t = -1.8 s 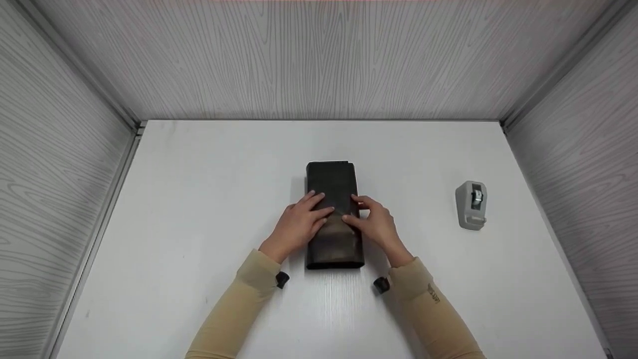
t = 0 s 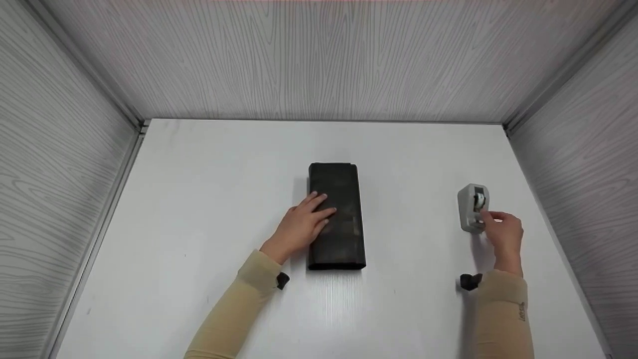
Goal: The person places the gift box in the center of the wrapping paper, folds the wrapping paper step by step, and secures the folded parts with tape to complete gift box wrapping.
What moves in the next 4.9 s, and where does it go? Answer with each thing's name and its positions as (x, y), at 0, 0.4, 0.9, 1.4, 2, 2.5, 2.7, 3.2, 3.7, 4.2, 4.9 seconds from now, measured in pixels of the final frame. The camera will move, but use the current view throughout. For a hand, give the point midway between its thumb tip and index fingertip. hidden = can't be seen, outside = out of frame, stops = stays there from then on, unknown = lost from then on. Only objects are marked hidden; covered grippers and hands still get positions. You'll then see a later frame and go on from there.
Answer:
strip of clear tape: hidden hidden hidden hidden (479, 216) (480, 227) (480, 228) (480, 230) (480, 228) (481, 229) (439, 227)
right hand: (482, 207) (479, 208) (479, 211) (482, 208) (480, 216) (477, 226) (475, 228) (476, 228) (478, 225) (478, 228) (434, 221)

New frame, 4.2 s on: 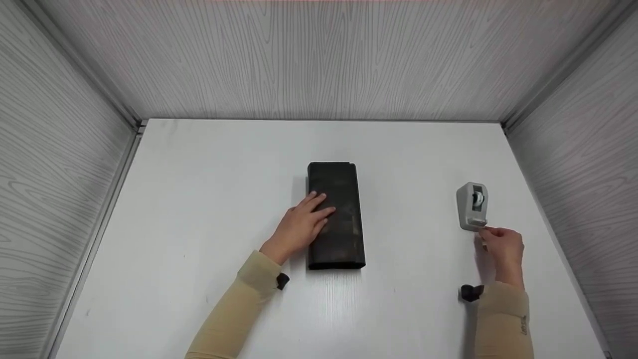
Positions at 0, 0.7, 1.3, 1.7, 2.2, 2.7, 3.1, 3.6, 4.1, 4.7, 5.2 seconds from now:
strip of clear tape: (480, 227) (438, 226) (378, 217) (358, 210) (351, 204) stops
right hand: (477, 227) (433, 219) (374, 214) (355, 207) (346, 201) (345, 200) (347, 200) (348, 200) (349, 200) (351, 201) (352, 205)

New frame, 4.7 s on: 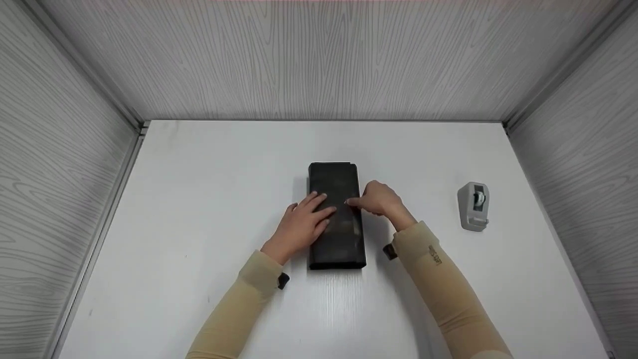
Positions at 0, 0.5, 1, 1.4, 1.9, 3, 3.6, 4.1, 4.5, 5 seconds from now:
gift box in black wrapping paper: (336, 216) (336, 216) (337, 216) (336, 216) (336, 215) (335, 198) stops
strip of clear tape: (351, 203) (351, 203) (353, 204) (352, 204) (352, 204) (349, 184) stops
right hand: (352, 201) (352, 205) (359, 209) (362, 210) (352, 216) (347, 201) stops

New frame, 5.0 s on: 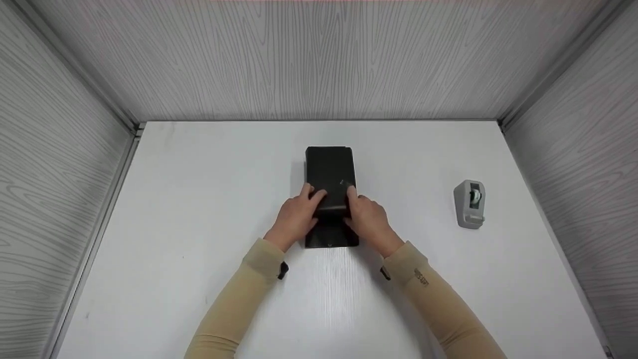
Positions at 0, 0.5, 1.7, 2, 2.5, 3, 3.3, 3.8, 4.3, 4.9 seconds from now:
right hand: (343, 201) (344, 200) (344, 199) (338, 202) (335, 201) (335, 202) (336, 202) (336, 202) (340, 200) (354, 216)

